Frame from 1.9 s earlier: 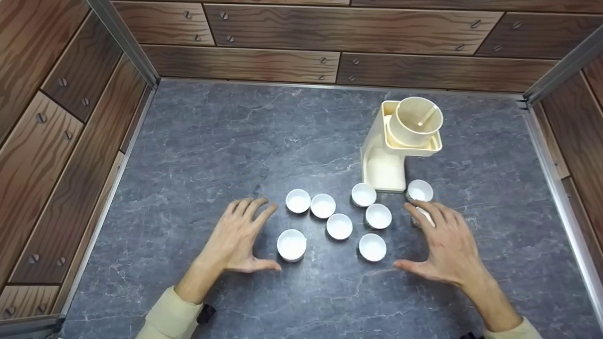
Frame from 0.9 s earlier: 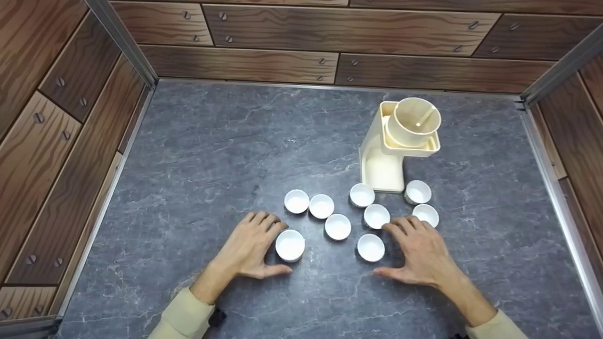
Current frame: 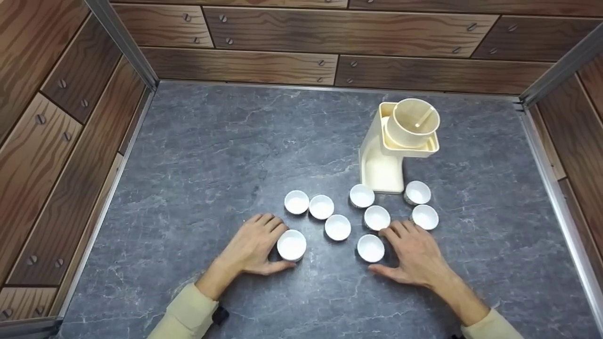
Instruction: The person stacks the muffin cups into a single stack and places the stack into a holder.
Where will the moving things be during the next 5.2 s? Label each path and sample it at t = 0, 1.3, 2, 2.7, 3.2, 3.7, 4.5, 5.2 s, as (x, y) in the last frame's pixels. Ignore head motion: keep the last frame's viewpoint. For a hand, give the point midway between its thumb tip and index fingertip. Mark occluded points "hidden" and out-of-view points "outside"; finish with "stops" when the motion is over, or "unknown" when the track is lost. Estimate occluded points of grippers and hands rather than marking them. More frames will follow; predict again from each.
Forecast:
stack of white muffin cups: (291, 246) (302, 239) (303, 238) (302, 237) (302, 237) (302, 237) (298, 240) (295, 241)
white muffin cup: (370, 249) (367, 248) (355, 240) (346, 230) (334, 223) (325, 224) (316, 228) (312, 232)
left hand: (300, 251) (309, 245) (310, 244) stops
right hand: (381, 253) (374, 252) (362, 244) (354, 234) (344, 227) (335, 228) (325, 231) (321, 236)

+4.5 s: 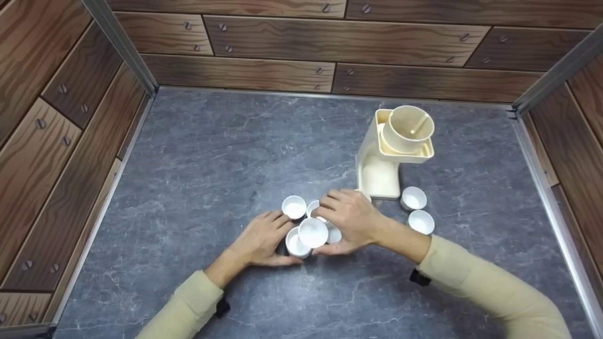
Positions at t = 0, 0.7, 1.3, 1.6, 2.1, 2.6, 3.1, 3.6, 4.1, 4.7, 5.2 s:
white muffin cup: (313, 233) (309, 237) (305, 238) (304, 238) stops
right hand: (322, 236) (319, 241) (316, 242) (314, 242) (312, 243) (312, 243) (312, 243) (311, 244) (313, 244) (323, 239) (334, 234)

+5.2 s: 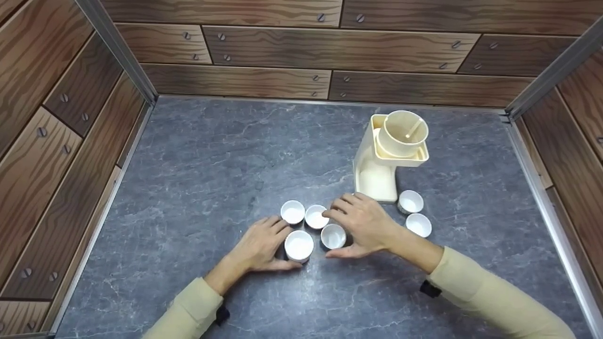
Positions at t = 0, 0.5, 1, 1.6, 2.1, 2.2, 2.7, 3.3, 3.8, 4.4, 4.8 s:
right hand: (333, 238) (339, 236) (342, 237) (342, 238) (340, 239) (340, 239) (341, 240) stops

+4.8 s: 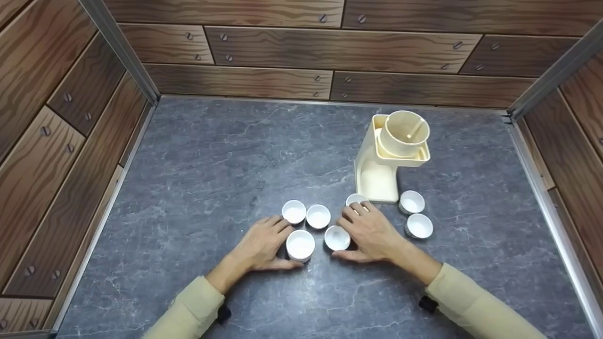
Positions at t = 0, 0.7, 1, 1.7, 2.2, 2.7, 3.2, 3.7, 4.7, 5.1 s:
white muffin cup: (337, 238) (338, 235) (339, 234) (338, 231) (338, 229) (333, 229) (324, 232) (315, 236) (307, 240) (305, 241)
right hand: (345, 241) (347, 239) (347, 238) (347, 235) (345, 233) (341, 233) (331, 236) (323, 240) (315, 243) (314, 244)

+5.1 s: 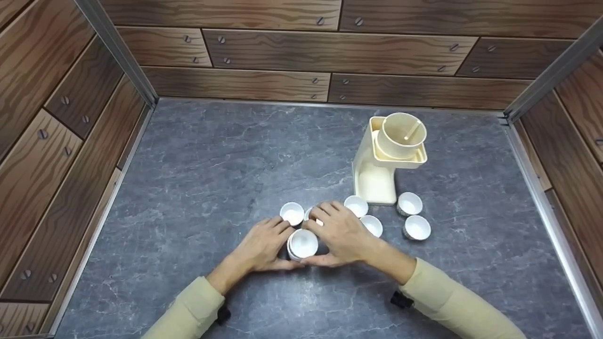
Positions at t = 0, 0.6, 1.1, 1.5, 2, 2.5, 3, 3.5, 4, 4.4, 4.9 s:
right hand: (312, 246) (311, 247) (311, 248) (310, 248) (318, 243) (324, 234) (322, 227) (322, 222) stops

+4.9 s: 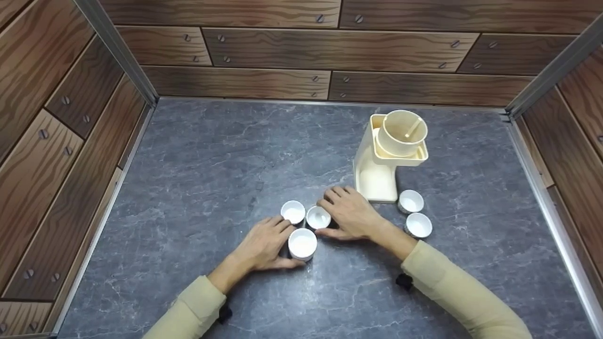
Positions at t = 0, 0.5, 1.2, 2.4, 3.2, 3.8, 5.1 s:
white muffin cup: (318, 218) (322, 217) (327, 217) (320, 227) (309, 239) (306, 240) (302, 242)
right hand: (326, 221) (330, 221) (335, 221) (328, 231) (316, 242) (314, 243) (311, 245)

